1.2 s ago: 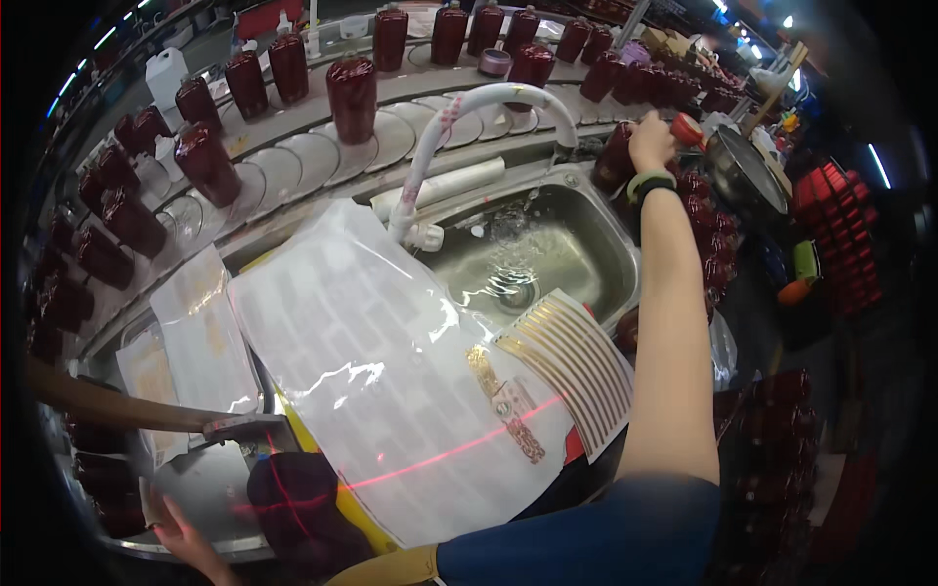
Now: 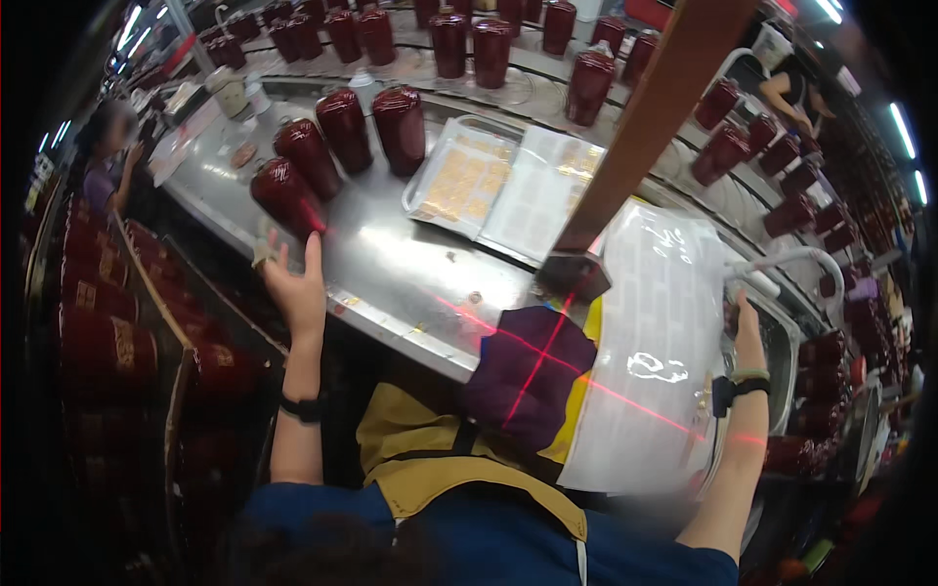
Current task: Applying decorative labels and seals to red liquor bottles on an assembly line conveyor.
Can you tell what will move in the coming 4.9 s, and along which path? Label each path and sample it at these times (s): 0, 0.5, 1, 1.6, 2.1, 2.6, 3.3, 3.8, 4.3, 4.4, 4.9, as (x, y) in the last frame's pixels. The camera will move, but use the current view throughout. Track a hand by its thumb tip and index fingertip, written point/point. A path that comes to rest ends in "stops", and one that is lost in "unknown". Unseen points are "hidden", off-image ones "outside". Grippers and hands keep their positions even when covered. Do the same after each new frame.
red glass liquor bottle: (289, 199) (299, 207) (548, 352) (557, 335) stops
gold character decal: hidden hidden hidden hidden hidden hidden hidden hidden (535, 244) (546, 291) (570, 315)
small black squeegee: hidden hidden hidden hidden hidden hidden hidden hidden hidden (604, 387) (616, 317)
left hand: (311, 236)/(267, 221) (325, 193)/(280, 198) (558, 332)/(555, 319) (538, 200)/(544, 179) (565, 225)/(574, 207) (556, 220)/(577, 187) (572, 214)/(590, 196) (515, 261)/(522, 249) (541, 256)/(565, 222) (562, 304)/(581, 294) (568, 337)/(542, 270)
right hand: (741, 289)/(729, 303) (752, 348)/(753, 338) (499, 415)/(594, 346) (512, 389)/(597, 337) (508, 391)/(593, 339) (506, 389)/(586, 336) (505, 391)/(589, 336) (511, 396)/(593, 335) (522, 414)/(587, 336) (556, 394)/(596, 336) (585, 293)/(588, 282)

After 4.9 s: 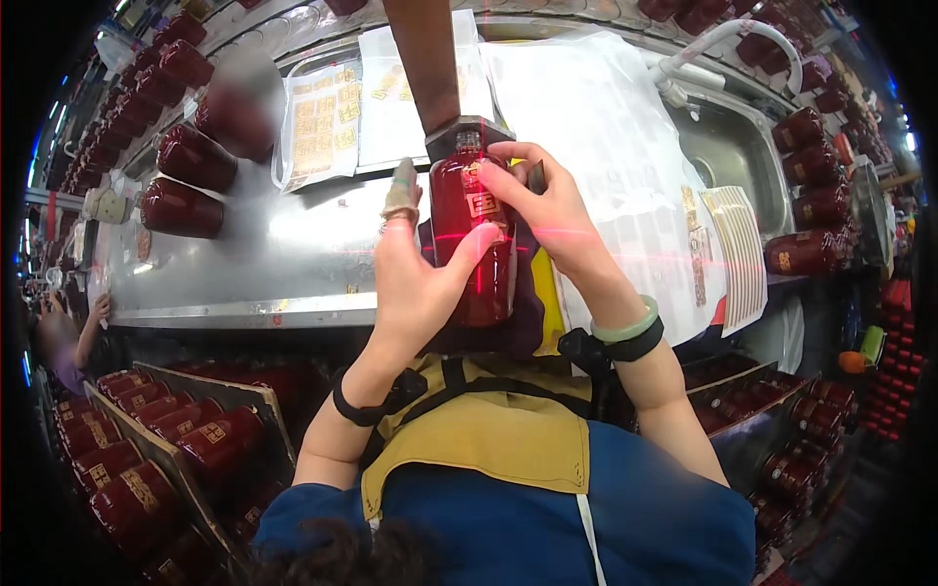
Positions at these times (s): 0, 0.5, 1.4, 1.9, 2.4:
gold character decal: (481, 202) (480, 213) (479, 218) stops
small black squeegee: (536, 177) (543, 183) (544, 186) (557, 206) (549, 221)
left hand: (487, 229)/(423, 173) (485, 239)/(451, 183) unknown
right hand: (483, 171)/(485, 156) (482, 178)/(492, 160) (481, 183)/(494, 163) (503, 193)/(515, 164) (488, 220)/(517, 172)

